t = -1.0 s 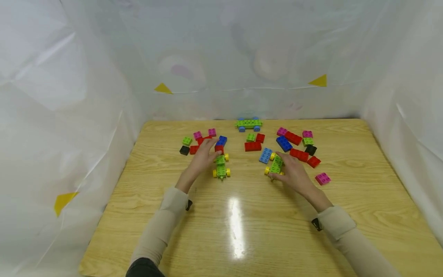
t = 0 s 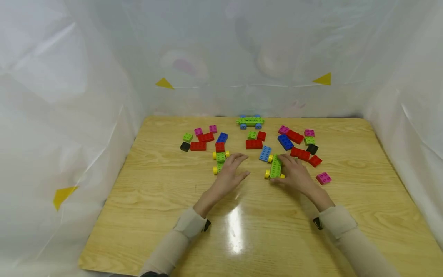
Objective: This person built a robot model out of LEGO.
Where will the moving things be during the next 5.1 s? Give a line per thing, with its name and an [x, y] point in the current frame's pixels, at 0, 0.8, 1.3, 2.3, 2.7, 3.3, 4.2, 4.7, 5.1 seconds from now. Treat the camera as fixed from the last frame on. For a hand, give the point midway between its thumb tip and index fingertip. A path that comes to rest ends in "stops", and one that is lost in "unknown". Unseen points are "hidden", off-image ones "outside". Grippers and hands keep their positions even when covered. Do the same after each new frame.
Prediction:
green LEGO car base with yellow wheels: [276, 168] [275, 176] [275, 178] [275, 181] stops
pink square LEGO brick: [324, 178] [324, 178] [324, 178] [324, 178] [323, 177] [325, 177] [280, 171] [278, 173] [276, 173]
left hand: [251, 165] [270, 175] [273, 178] stops
right hand: [276, 168] [275, 176] [275, 178] [316, 167] [326, 175] [326, 180] [283, 172] [280, 175] [278, 174]

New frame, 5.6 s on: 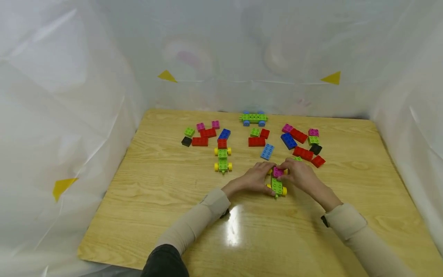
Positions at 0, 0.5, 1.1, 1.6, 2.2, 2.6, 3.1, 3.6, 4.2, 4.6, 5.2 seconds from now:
long lime green LEGO brick: [298, 159] [298, 159] [298, 159] [298, 159] [299, 166] [298, 168] [296, 164] [282, 172] stops
right hand: [280, 174] [280, 175] [281, 174] [299, 166] [300, 168] [298, 168] [296, 165] [282, 173] stops

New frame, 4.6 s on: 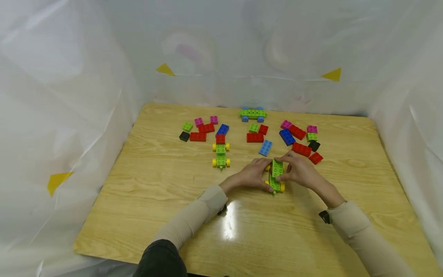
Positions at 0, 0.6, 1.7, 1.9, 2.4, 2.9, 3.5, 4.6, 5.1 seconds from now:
red square LEGO brick: [316, 158] [316, 158] [316, 158] [316, 158] [316, 158] [316, 158] [310, 155] [280, 161] [279, 161]
right hand: [278, 169] [278, 169] [278, 168] [286, 160] [316, 157] [317, 159] [311, 157] [282, 162] [281, 162]

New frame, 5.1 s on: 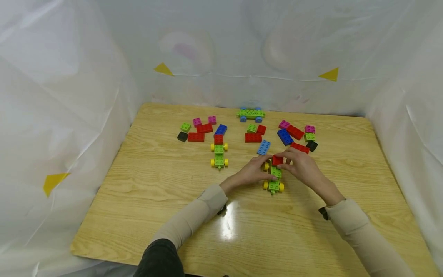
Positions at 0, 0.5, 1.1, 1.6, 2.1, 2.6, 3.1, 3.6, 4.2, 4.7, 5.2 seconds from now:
green LEGO car base with yellow wheels: [274, 182] [274, 182] [274, 182] [274, 182] [277, 182] [287, 177] [290, 174] stops
long lime green LEGO brick: [276, 171] [276, 171] [276, 171] [276, 172] [278, 172] [290, 166] [294, 162] stops
red square LEGO brick: [278, 161] [277, 161] [277, 160] [277, 161] [279, 161] [290, 156] [295, 152] stops
light blue LEGO plate: [264, 148] [264, 148] [264, 148] [264, 148] [264, 148] [264, 148] [265, 148] [264, 150] [259, 161] [253, 167] [253, 168]
left hand: [278, 166] [278, 166] [278, 167] [278, 167] [278, 167] [267, 156] [267, 149] [263, 152] [259, 161] [253, 167] [254, 167]
right hand: [279, 162] [280, 162] [279, 163] [278, 163] [281, 161] [293, 158] [297, 154] [309, 147] [307, 149] [304, 150] [302, 147]

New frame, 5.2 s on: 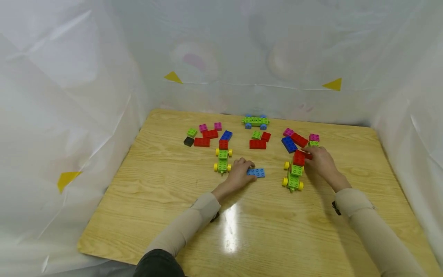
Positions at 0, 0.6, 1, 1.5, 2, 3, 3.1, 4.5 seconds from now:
long red LEGO brick: [305, 155] [302, 153] [308, 144] [303, 138] [271, 154] [263, 170] [263, 170] [261, 165]
right hand: [306, 154] [306, 155] [311, 146] [303, 139] [273, 155] [263, 171] [263, 171] [261, 168]

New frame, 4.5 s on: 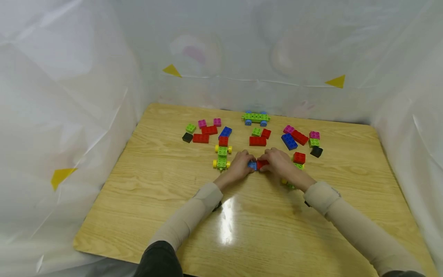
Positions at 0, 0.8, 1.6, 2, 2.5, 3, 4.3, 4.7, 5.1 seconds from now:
long red LEGO brick: [201, 138] [201, 138] [201, 138] [201, 138] [205, 140] [203, 138] [251, 162] stops
left hand: [257, 166] [257, 165] [234, 140] [204, 139] [206, 139] [204, 138] [252, 162] [253, 163] [256, 163]

